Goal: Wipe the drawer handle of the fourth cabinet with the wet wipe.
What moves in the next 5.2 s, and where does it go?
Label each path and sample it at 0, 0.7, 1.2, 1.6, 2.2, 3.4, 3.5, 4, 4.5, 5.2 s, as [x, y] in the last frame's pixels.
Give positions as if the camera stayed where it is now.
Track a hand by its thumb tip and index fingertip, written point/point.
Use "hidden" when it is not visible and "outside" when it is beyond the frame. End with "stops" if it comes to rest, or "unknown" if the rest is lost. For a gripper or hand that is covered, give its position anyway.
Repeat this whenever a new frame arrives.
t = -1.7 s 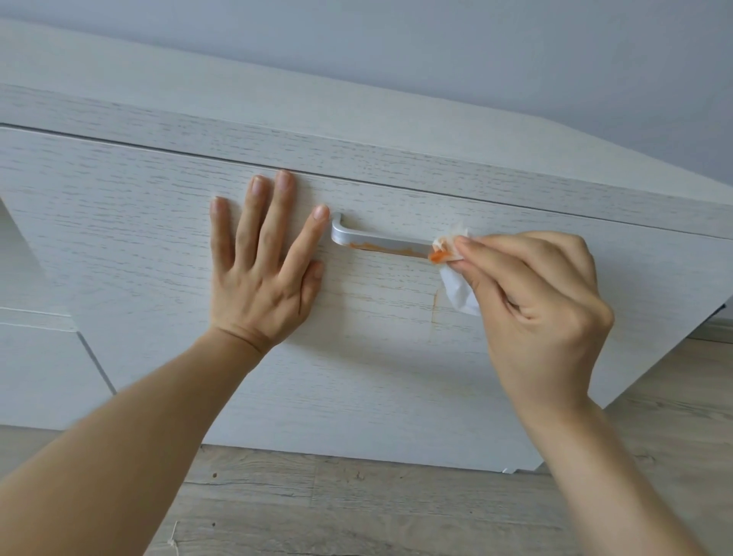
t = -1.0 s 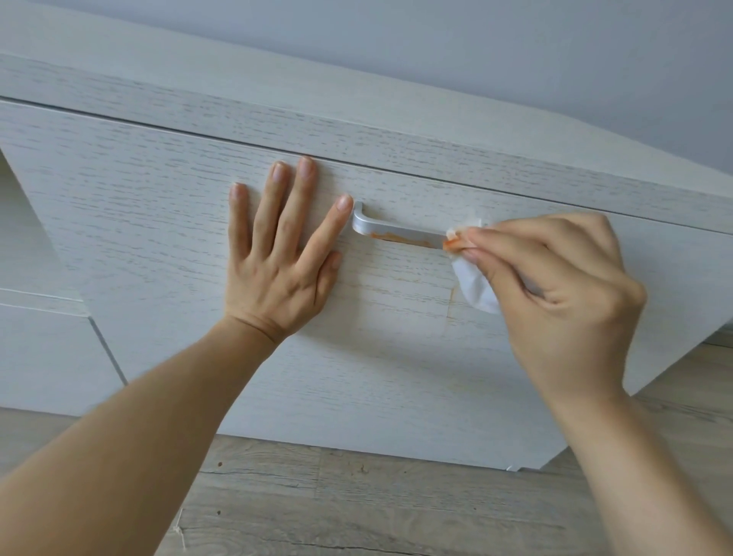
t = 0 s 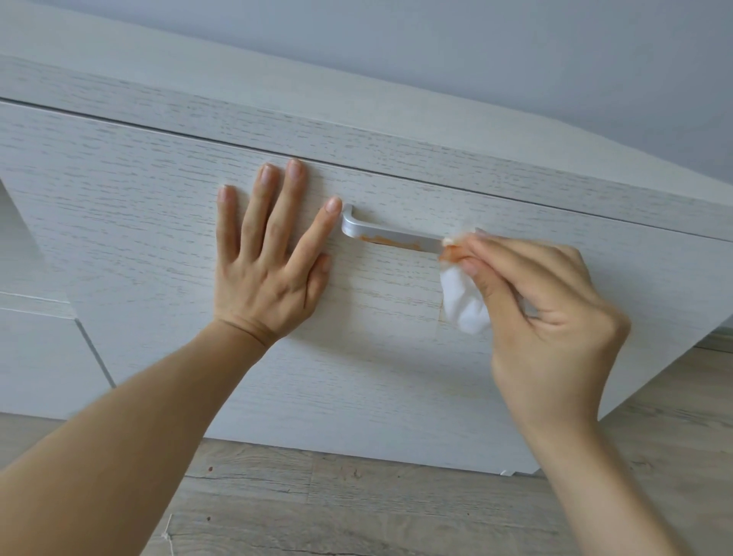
white wet wipe with orange stain: [463, 287] [429, 272] [384, 262] [399, 270] [370, 264] [332, 254] [338, 256] [344, 230] [349, 259] [459, 281]
left hand: [323, 243]/[331, 184] [320, 238]/[306, 182] [312, 258]/[307, 204] [313, 261]/[310, 204] [313, 264]/[312, 205] [313, 264]/[311, 203] [312, 264]/[308, 201] [313, 266]/[306, 203] [310, 264]/[304, 202] [310, 263]/[309, 208]
right hand: [474, 253]/[467, 234] [442, 234]/[436, 228] [399, 227]/[399, 221] [417, 228]/[415, 224] [384, 222]/[381, 219] [338, 204]/[340, 211] [350, 208]/[351, 212] [337, 204]/[333, 209] [352, 218]/[353, 220] [474, 247]/[474, 231]

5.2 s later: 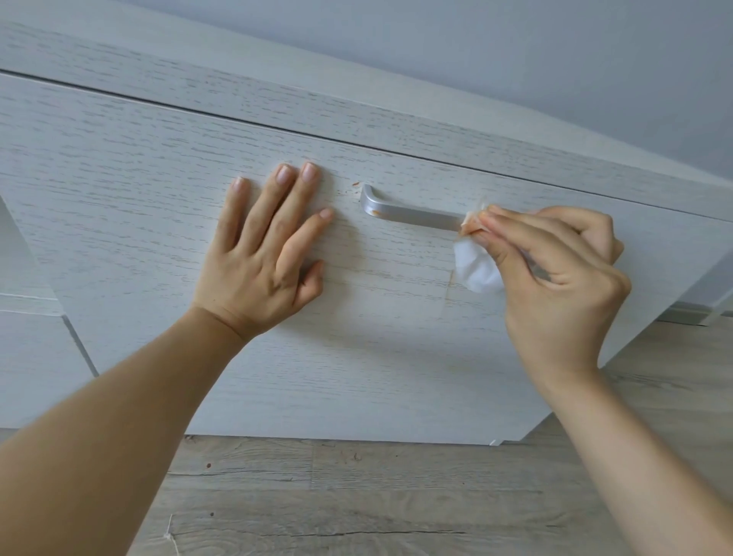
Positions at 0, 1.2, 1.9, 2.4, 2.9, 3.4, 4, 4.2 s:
white wet wipe with orange stain: [475, 257] [363, 254] [272, 284] [63, 300] outside outside outside outside
left hand: [320, 248]/[323, 191] [315, 249]/[316, 188] [177, 308]/[201, 254] outside outside outside outside outside
right hand: [489, 224]/[491, 209] [372, 210]/[362, 213] [276, 240]/[271, 238] [40, 263]/[57, 263] outside outside outside outside

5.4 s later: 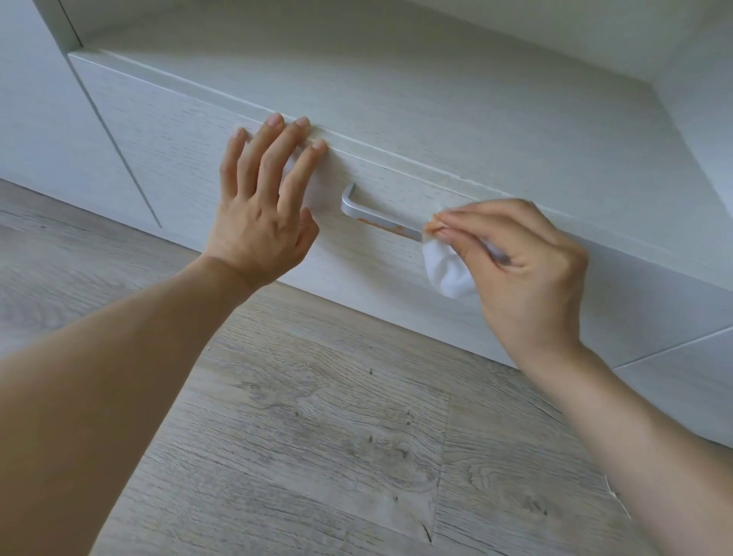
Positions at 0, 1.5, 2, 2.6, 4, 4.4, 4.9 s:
white wet wipe with orange stain: [446, 259] [441, 231] [446, 236] [450, 244] [431, 241] [407, 234] [414, 238]
right hand: [451, 223]/[443, 213] [457, 235]/[454, 219] [451, 244]/[452, 232] [428, 222]/[437, 235] [405, 221]/[410, 227] [394, 209]/[397, 224] [392, 208]/[394, 219]

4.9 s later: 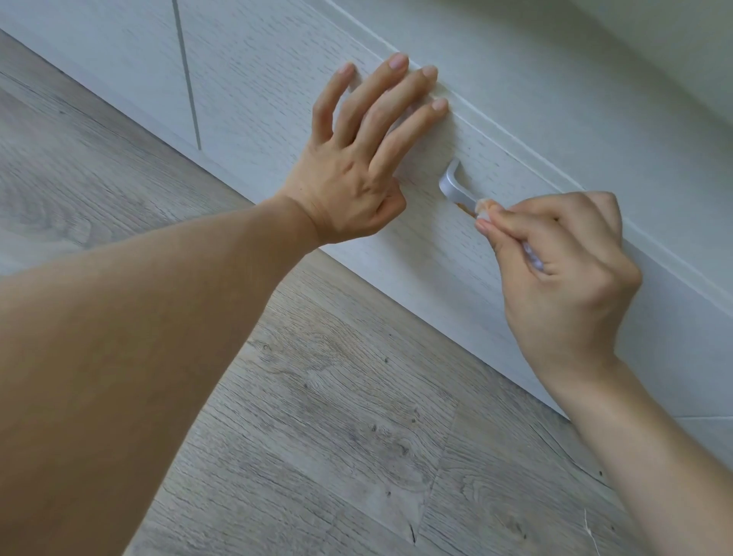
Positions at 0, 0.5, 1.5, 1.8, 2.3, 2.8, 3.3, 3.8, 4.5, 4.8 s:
white wet wipe with orange stain: [515, 241] [510, 237] [501, 234] [500, 216] [494, 233] [503, 175] [450, 174] [484, 207] [530, 102] hidden
left hand: [389, 163]/[434, 84] [390, 164]/[434, 87] [389, 163]/[430, 79] [388, 163]/[431, 80] [386, 162]/[428, 76] [386, 161]/[426, 78] [376, 157]/[423, 76] [367, 154]/[423, 77] [337, 156]/[389, 55] unknown
right hand: [501, 201]/[496, 214] [493, 199]/[491, 210] [481, 190]/[477, 209] [468, 183]/[470, 187] [474, 189]/[470, 205] [460, 145]/[461, 144] [459, 174]/[454, 172] [493, 210]/[492, 192] [512, 67]/[505, 62] unknown

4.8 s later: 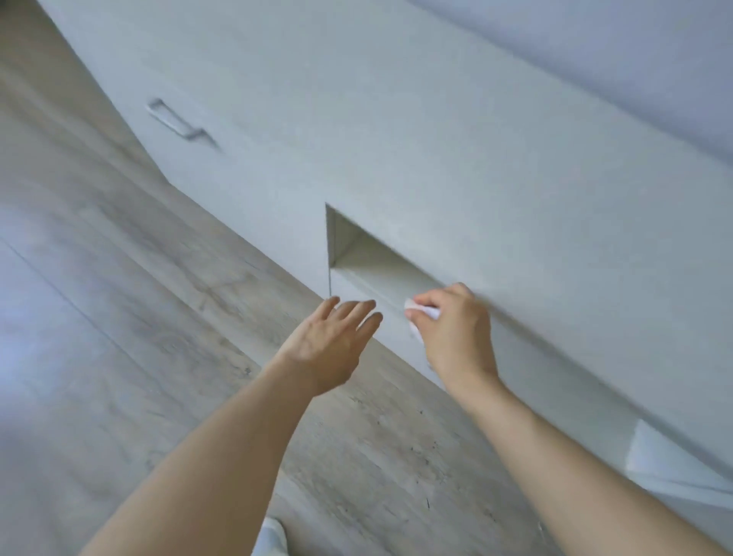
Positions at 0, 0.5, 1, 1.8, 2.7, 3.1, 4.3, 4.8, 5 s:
white wet wipe with orange stain: [421, 314] [260, 63] [182, 52] [178, 99] [192, 141] [190, 146] [193, 129] [193, 155] [193, 148]
left hand: [355, 341]/[381, 300] [115, 98]/[152, 51] [64, 85]/[107, 48] [104, 97]/[113, 35] [171, 108]/[128, 65] [165, 106]/[142, 63] stops
right hand: [411, 304]/[409, 301] [243, 65]/[246, 52] [172, 45]/[181, 45] [174, 94]/[180, 96] [189, 128]/[191, 121] [187, 134]/[186, 121] [192, 129]/[194, 119] [190, 146]/[191, 139] [192, 141]/[191, 130]

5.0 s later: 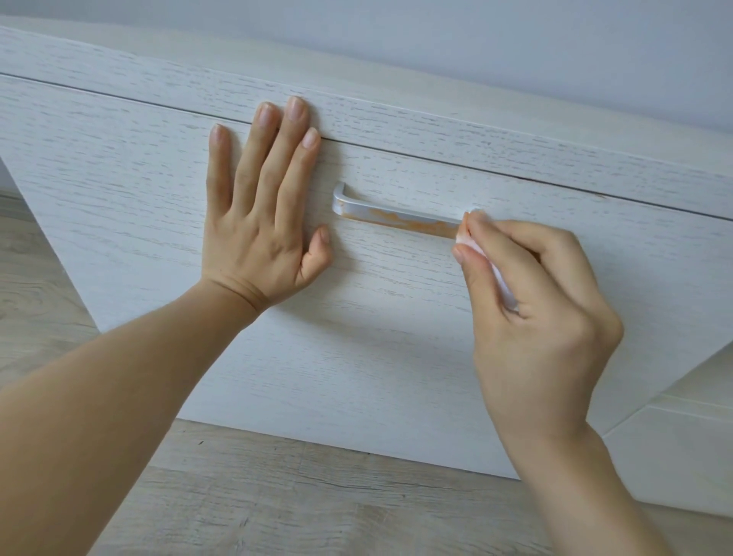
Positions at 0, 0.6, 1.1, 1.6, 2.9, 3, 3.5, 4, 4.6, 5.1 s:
white wet wipe with orange stain: [486, 257] [493, 258] [485, 253] [486, 247] [491, 240] [473, 245] [431, 236] [457, 244] [386, 222] [380, 227]
right hand: [484, 242]/[491, 215] [484, 235]/[483, 226] [483, 235]/[478, 217] [481, 231]/[480, 217] [473, 216]/[475, 199] [467, 229]/[471, 202] [447, 208]/[436, 217] [445, 220]/[440, 215] [404, 203]/[396, 210] [391, 202]/[384, 205]

